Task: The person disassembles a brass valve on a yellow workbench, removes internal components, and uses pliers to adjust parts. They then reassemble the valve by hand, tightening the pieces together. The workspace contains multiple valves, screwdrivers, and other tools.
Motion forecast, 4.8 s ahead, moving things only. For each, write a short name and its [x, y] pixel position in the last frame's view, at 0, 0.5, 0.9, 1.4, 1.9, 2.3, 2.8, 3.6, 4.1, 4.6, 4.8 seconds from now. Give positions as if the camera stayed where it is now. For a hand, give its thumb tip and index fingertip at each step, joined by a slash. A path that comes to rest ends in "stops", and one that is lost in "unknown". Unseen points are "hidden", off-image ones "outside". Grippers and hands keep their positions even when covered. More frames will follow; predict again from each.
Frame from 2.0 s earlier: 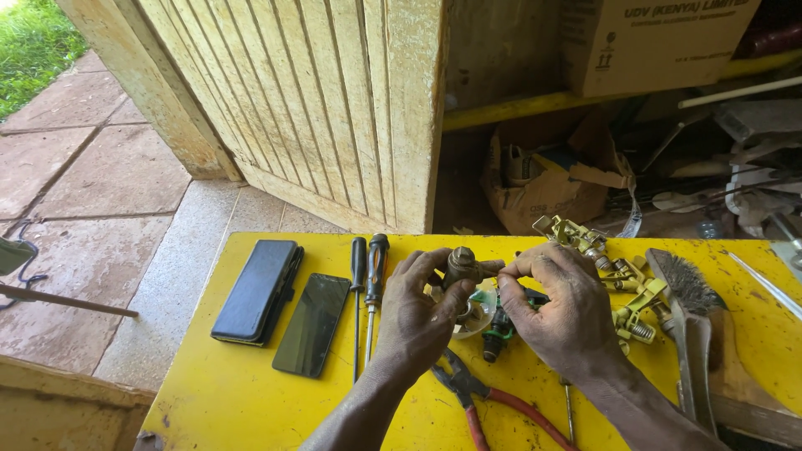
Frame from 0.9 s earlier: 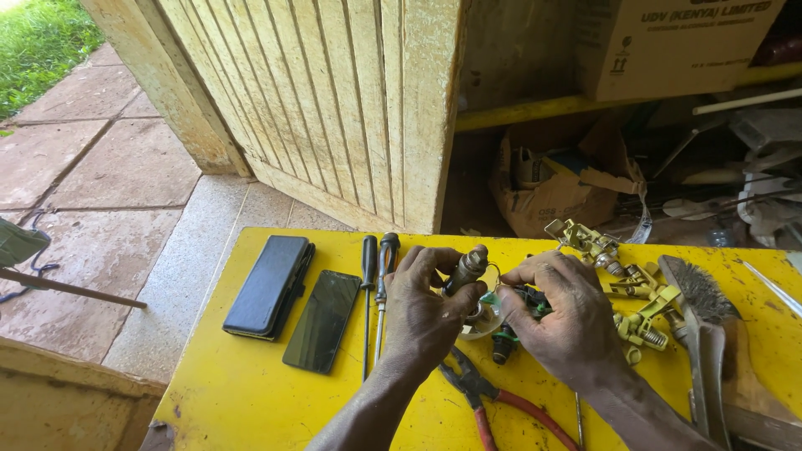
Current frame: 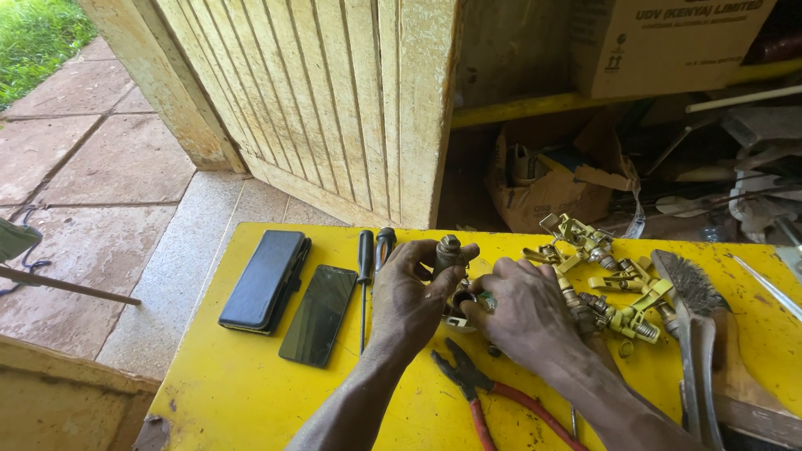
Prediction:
brass valve body: [449, 256] [448, 256] [452, 258] [452, 257] [457, 258] [455, 257] [455, 257] [451, 256] [445, 257] [453, 263] [473, 272]
round brass cap fitting: [464, 301] hidden hidden hidden hidden hidden hidden [468, 308] [470, 303] [496, 248] [482, 240]
left hand: [462, 266]/[452, 252] [466, 268]/[447, 250] [466, 272]/[450, 256] [464, 271]/[450, 260] [467, 270]/[450, 258] [468, 269]/[451, 256] [464, 269]/[449, 256] [463, 266]/[448, 257] [461, 267]/[446, 258] [467, 270]/[459, 266] [497, 282]/[474, 277]
right hand: [454, 301]/[481, 298] [452, 310]/[470, 308] [447, 313]/[476, 320] [460, 311]/[487, 314] [469, 316]/[489, 315] [464, 314]/[489, 313] [458, 302]/[486, 307] [472, 303]/[487, 308] [475, 295]/[486, 295] [522, 246]/[526, 244] [505, 244]/[516, 240]

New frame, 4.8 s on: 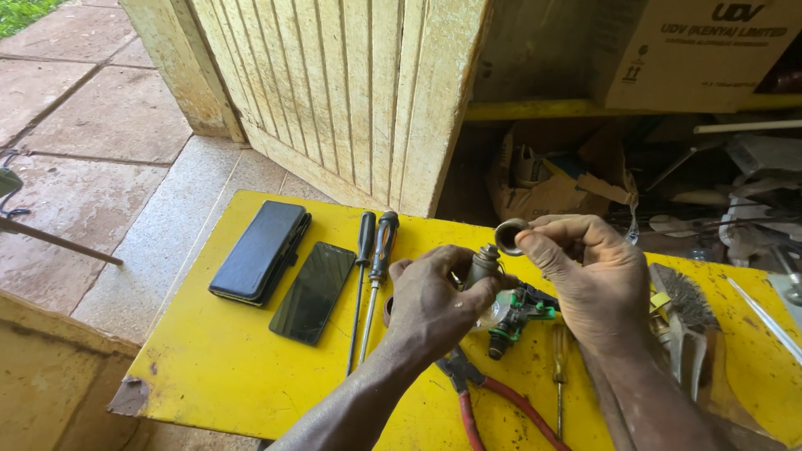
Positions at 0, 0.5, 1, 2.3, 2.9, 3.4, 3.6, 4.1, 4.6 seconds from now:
brass valve body: [485, 268] [484, 275] [477, 270] [477, 270] [462, 252] [461, 249] [464, 249] [464, 254] [504, 266]
round brass cap fitting: [511, 236] [501, 246] [503, 253] [503, 258] [530, 264] [512, 315] [513, 367] [520, 361] [520, 361]
left hand: [510, 281]/[483, 274] [497, 284]/[490, 283] [484, 281]/[480, 271] [487, 280]/[476, 267] [483, 261]/[486, 258] [473, 255]/[468, 248] [477, 257]/[469, 250] [498, 258]/[464, 250] [474, 277]/[480, 251]
right hand: [523, 244]/[535, 240] [501, 262]/[517, 258] [503, 277]/[506, 242] [509, 278]/[514, 253] [544, 257]/[525, 244] [505, 321]/[497, 313] [503, 371]/[511, 367] [512, 313]/[527, 314] [540, 260]/[531, 252]

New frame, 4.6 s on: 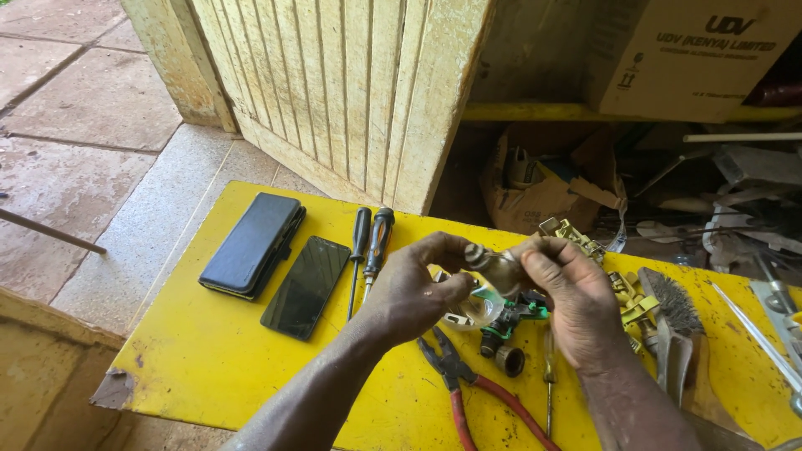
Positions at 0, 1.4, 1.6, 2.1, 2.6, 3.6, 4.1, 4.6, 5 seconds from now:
brass valve body: [497, 268] [481, 302] [480, 303] [478, 307] [475, 303] [495, 266] [492, 268] [462, 233] [461, 232]
round brass cap fitting: [510, 360] [510, 360] [510, 360] [510, 360] [510, 360] [510, 360] [510, 360] [508, 358] [498, 330]
left hand: [467, 279]/[474, 252] [433, 281]/[440, 264] [436, 277]/[440, 258] [430, 275]/[437, 258] [421, 267]/[425, 277] [441, 272]/[437, 260] [492, 289]/[483, 262] [464, 252]/[459, 241] [466, 249]/[459, 239]
right hand: [533, 263]/[524, 255] [470, 286]/[485, 270] [470, 286]/[486, 272] [486, 277]/[499, 280] [488, 322]/[504, 319] [526, 269]/[508, 282] [519, 275]/[498, 290] [499, 371]/[516, 334] [528, 356]/[527, 340]

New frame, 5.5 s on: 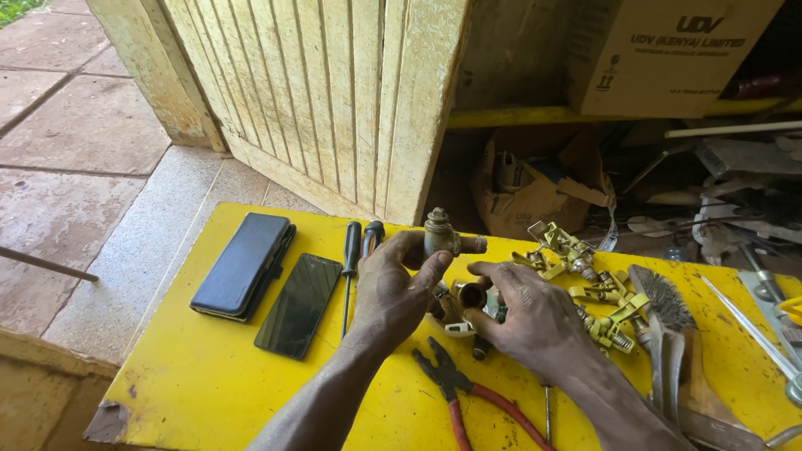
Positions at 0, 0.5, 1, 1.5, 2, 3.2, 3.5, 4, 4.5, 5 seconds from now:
brass valve body: [441, 237] [439, 235] [270, 106] [447, 278] [481, 309] [533, 331] [510, 327] [518, 337] [508, 334] [506, 332]
left hand: [445, 252]/[440, 245] [445, 248]/[437, 243] [283, 141]/[285, 149] [457, 297]/[448, 287] [488, 332]/[467, 313] [550, 349]/[538, 311] [524, 348]/[512, 315] [526, 359]/[514, 318] [518, 348]/[499, 308] [512, 333]/[503, 303]
right hand: [463, 310]/[472, 267] [508, 284]/[507, 268] unknown

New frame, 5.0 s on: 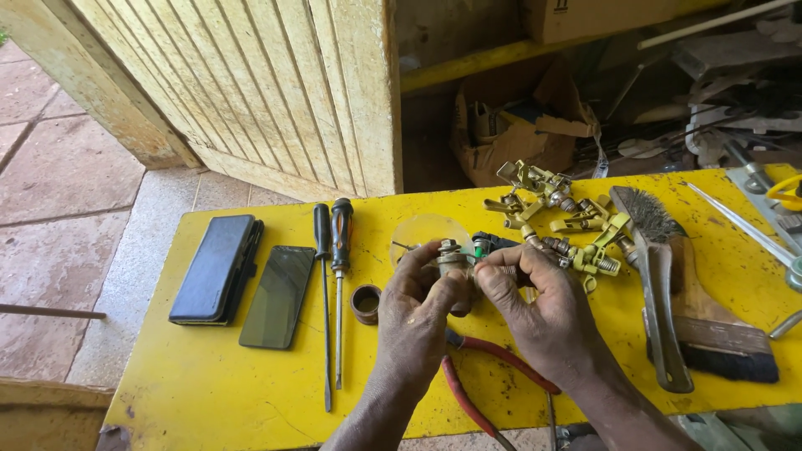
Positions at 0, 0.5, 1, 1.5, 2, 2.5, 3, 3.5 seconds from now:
brass valve body: [455, 272] [476, 268] [497, 281] [491, 283] [485, 271] [482, 276] [497, 259] [496, 263]
left hand: [458, 271]/[452, 246] [468, 270]/[471, 251] [469, 275]/[479, 257] [482, 282]/[480, 279] [463, 271]/[470, 272] [443, 256]/[462, 265] [473, 285]/[478, 254] [476, 280]/[478, 279]
right hand: [486, 270]/[481, 269] [503, 264]/[507, 233] [520, 251]/[507, 230] [502, 262]/[494, 237] [468, 298]/[468, 282] [472, 303]/[473, 292] [509, 266]/[490, 256] [511, 263]/[496, 253]

